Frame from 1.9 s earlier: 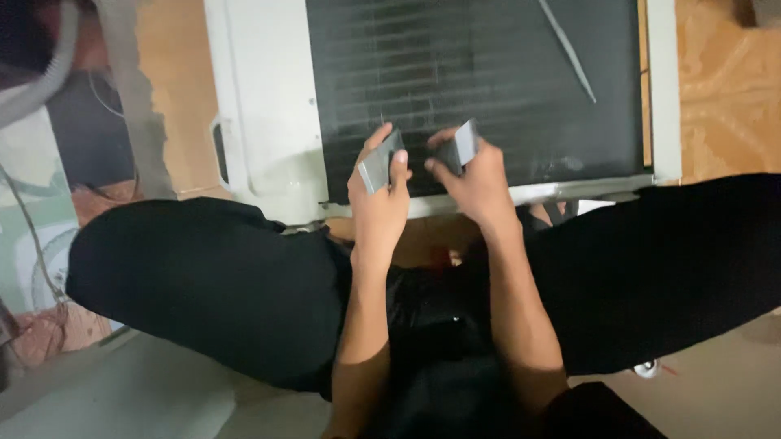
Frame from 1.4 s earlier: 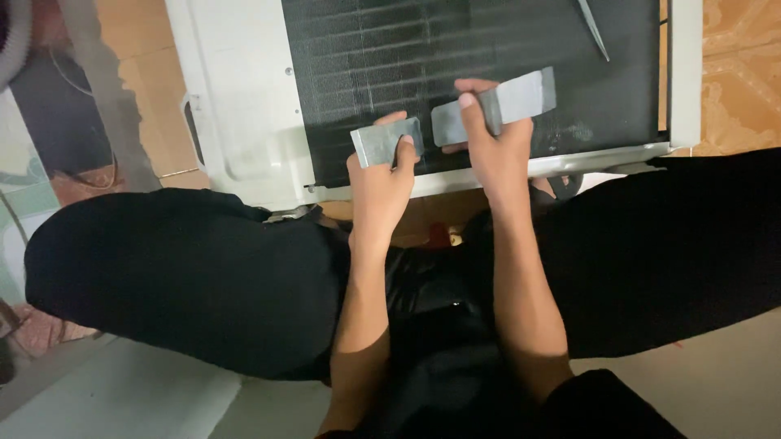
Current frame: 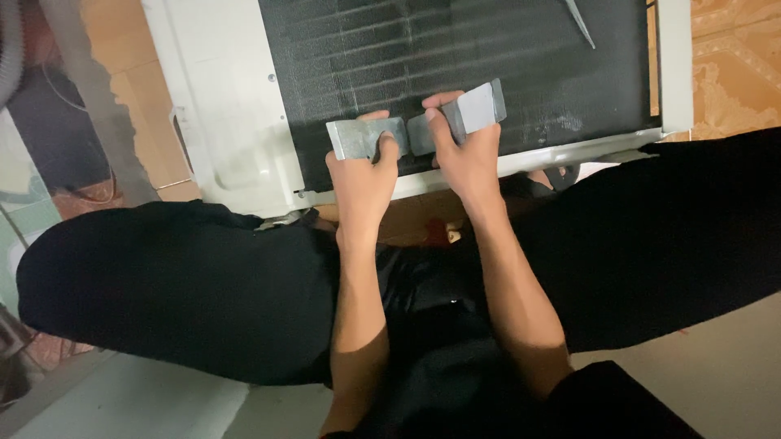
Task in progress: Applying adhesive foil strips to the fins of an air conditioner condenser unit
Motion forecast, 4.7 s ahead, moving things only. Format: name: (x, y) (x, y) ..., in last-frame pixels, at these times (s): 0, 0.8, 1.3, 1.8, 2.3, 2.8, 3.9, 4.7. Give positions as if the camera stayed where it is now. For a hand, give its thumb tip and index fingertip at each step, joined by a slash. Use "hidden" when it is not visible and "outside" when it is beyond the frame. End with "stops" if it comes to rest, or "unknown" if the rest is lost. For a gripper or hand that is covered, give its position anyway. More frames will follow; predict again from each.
mottled grey-green metal strip: (369, 139) (367, 136) (365, 139) (372, 144) (365, 155) (345, 143) (359, 147) (371, 148)
grey metal strip with white patch: (456, 118) (456, 115) (451, 119) (450, 133) (499, 140) hidden hidden (586, 185)
left hand: (379, 137)/(389, 114) (377, 138)/(389, 115) (376, 135)/(388, 115) (384, 142)/(395, 124) (383, 155)/(387, 133) (358, 132)/(359, 110) (373, 138)/(373, 118) (393, 141)/(383, 110)
right hand: (438, 112)/(426, 109) (433, 114)/(421, 112) (431, 114)/(420, 113) (428, 129)/(420, 124) (465, 134)/(456, 128) (598, 277)/(608, 292) (539, 190)/(563, 183) (536, 198)/(592, 170)

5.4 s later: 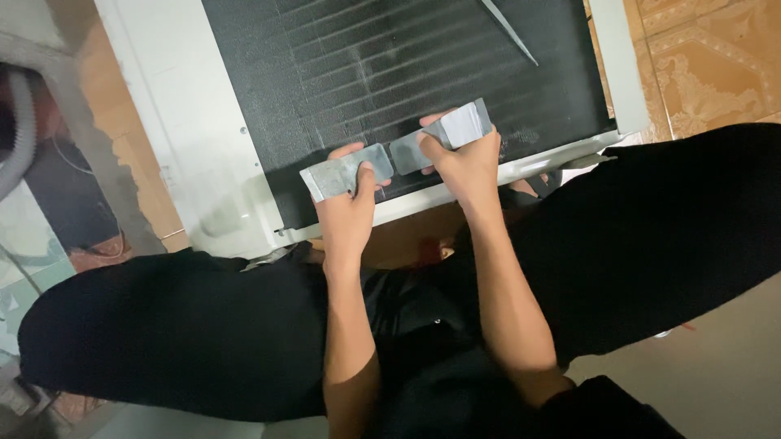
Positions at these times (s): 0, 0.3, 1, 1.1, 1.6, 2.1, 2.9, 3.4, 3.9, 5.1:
mottled grey-green metal strip: (348, 172) (350, 172) (349, 172) (349, 172) (349, 172) (351, 171) (361, 178) (363, 184) (317, 181) (329, 181)
grey metal strip with white patch: (441, 135) (438, 137) (438, 139) (438, 139) (437, 139) (431, 140) (431, 151) (430, 156) (494, 127) (442, 148)
left hand: (365, 166)/(366, 147) (368, 166)/(370, 147) (365, 168)/(370, 148) (367, 167)/(370, 148) (368, 168)/(372, 151) (367, 168)/(373, 150) (375, 174)/(383, 158) (375, 181)/(382, 165) (331, 167)/(322, 152) (366, 160)/(339, 171)
right hand: (424, 138)/(425, 125) (422, 137)/(423, 127) (426, 139)/(422, 129) (426, 140)/(422, 129) (425, 140)/(420, 129) (420, 145)/(410, 131) (423, 160)/(410, 148) (423, 168)/(409, 157) (478, 132)/(471, 106) (427, 171)/(421, 136)

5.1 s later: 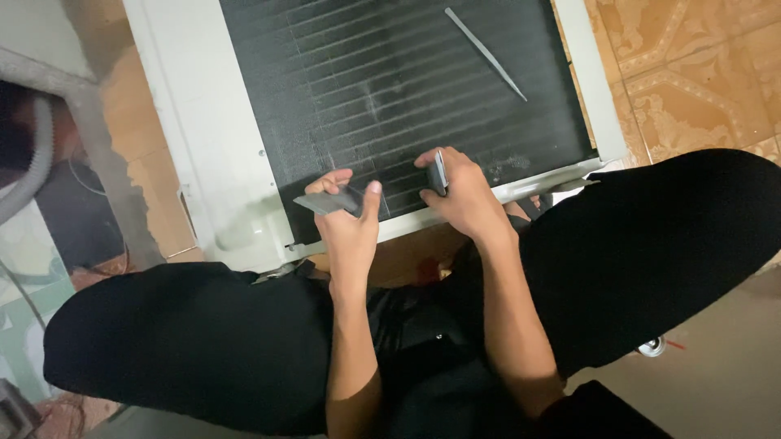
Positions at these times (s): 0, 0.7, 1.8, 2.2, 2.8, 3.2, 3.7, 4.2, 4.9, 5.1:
mottled grey-green metal strip: (334, 201) (336, 178) (370, 134) (366, 117) (357, 120) (331, 160) (316, 186) (321, 181) stops
grey metal strip with white patch: (438, 173) (437, 165) (430, 130) (414, 118) (415, 119) (464, 132) (464, 146) (439, 147) (446, 170) (531, 140)
left hand: (369, 182)/(344, 192) (386, 179)/(339, 158) (405, 145)/(368, 112) (406, 131)/(365, 104) (399, 129)/(358, 105) (374, 150)/(327, 139) (358, 173)/(318, 161) (361, 170)/(317, 157) (355, 172)/(325, 154) (349, 172)/(324, 152)
right hand: (425, 195)/(419, 163) (426, 186)/(423, 165) (420, 155)/(421, 129) (415, 137)/(417, 129) (420, 140)/(418, 128) (444, 136)/(446, 135) (436, 148)/(429, 141) (423, 152)/(415, 147) (432, 166)/(425, 155) (514, 147)/(550, 121)

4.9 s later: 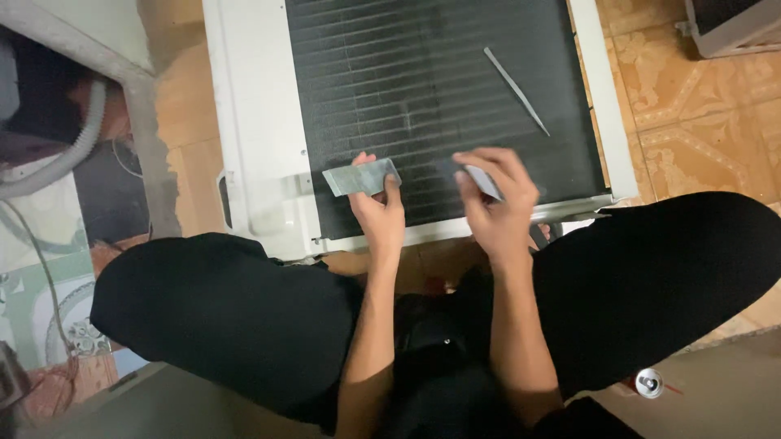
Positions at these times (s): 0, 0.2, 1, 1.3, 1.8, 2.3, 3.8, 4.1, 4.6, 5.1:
mottled grey-green metal strip: (361, 177) (360, 177) (355, 108) (355, 114) (362, 114) (363, 115) (363, 116) (363, 116) (365, 116) (349, 117)
grey metal strip with white patch: (473, 178) (549, 158) (470, 85) (454, 98) (447, 104) (446, 107) (448, 105) (448, 105) (448, 103) (474, 96)
left hand: (388, 175)/(365, 156) (384, 174)/(366, 154) (381, 118)/(366, 90) (382, 118)/(369, 94) (388, 120)/(375, 99) (390, 122)/(379, 99) (394, 119)/(385, 103) (393, 118)/(383, 102) (392, 119)/(381, 100) (380, 114)/(365, 101)
right hand: (461, 173)/(458, 163) (535, 162)/(566, 145) (457, 83)/(469, 68) (442, 90)/(446, 84) (432, 102)/(439, 91) (431, 105)/(438, 95) (432, 102)/(440, 96) (434, 101)/(437, 97) (433, 98)/(440, 95) (454, 90)/(468, 84)

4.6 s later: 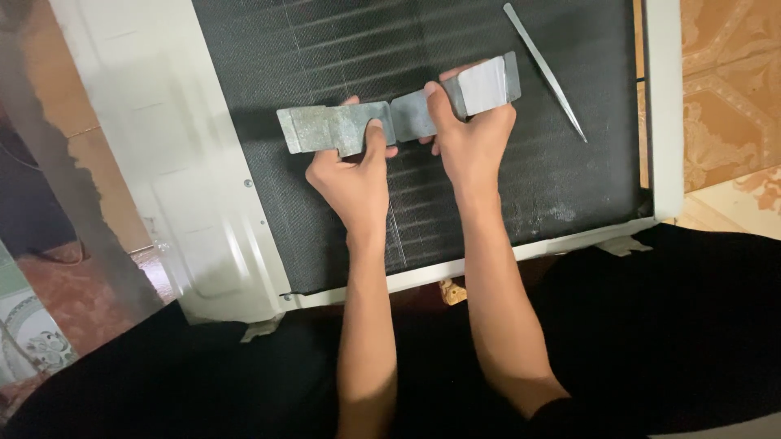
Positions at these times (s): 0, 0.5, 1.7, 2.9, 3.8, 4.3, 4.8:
mottled grey-green metal strip: (337, 128) (314, 134) (337, 129) (338, 132) (273, 169) (268, 155) (265, 152)
grey metal strip with white patch: (454, 98) (493, 88) (458, 103) (455, 97) (434, 109) (388, 98) (384, 113)
left hand: (376, 128)/(356, 102) (358, 124)/(334, 104) (378, 127)/(358, 102) (379, 129)/(358, 108) (289, 152)/(251, 134) (291, 145)/(233, 147) (289, 143)/(223, 145)
right hand: (432, 91)/(442, 84) (464, 80)/(484, 70) (438, 90)/(445, 84) (437, 92)/(447, 84) (488, 80)/(419, 86) (385, 80)/(378, 93) (389, 78)/(373, 107)

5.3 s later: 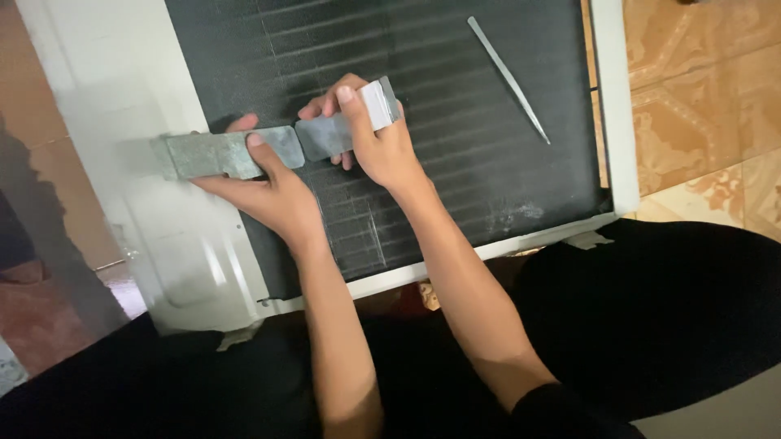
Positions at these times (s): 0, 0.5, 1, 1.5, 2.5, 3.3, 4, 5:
mottled grey-green metal strip: (232, 154) (228, 156) (227, 157) (229, 154) (236, 150) (241, 149) (244, 150) (249, 156)
left hand: (250, 144)/(176, 149) (249, 144)/(183, 145) (248, 146)/(181, 147) (254, 144)/(177, 146) (269, 142)/(231, 131) (271, 143)/(232, 130) (274, 143)/(236, 131) (277, 151)/(245, 139)
right hand: (344, 90)/(330, 116) (340, 89)/(329, 114) (337, 95)/(328, 116) (337, 98)/(330, 117) (338, 99)/(333, 123) (339, 100)/(336, 124) stops

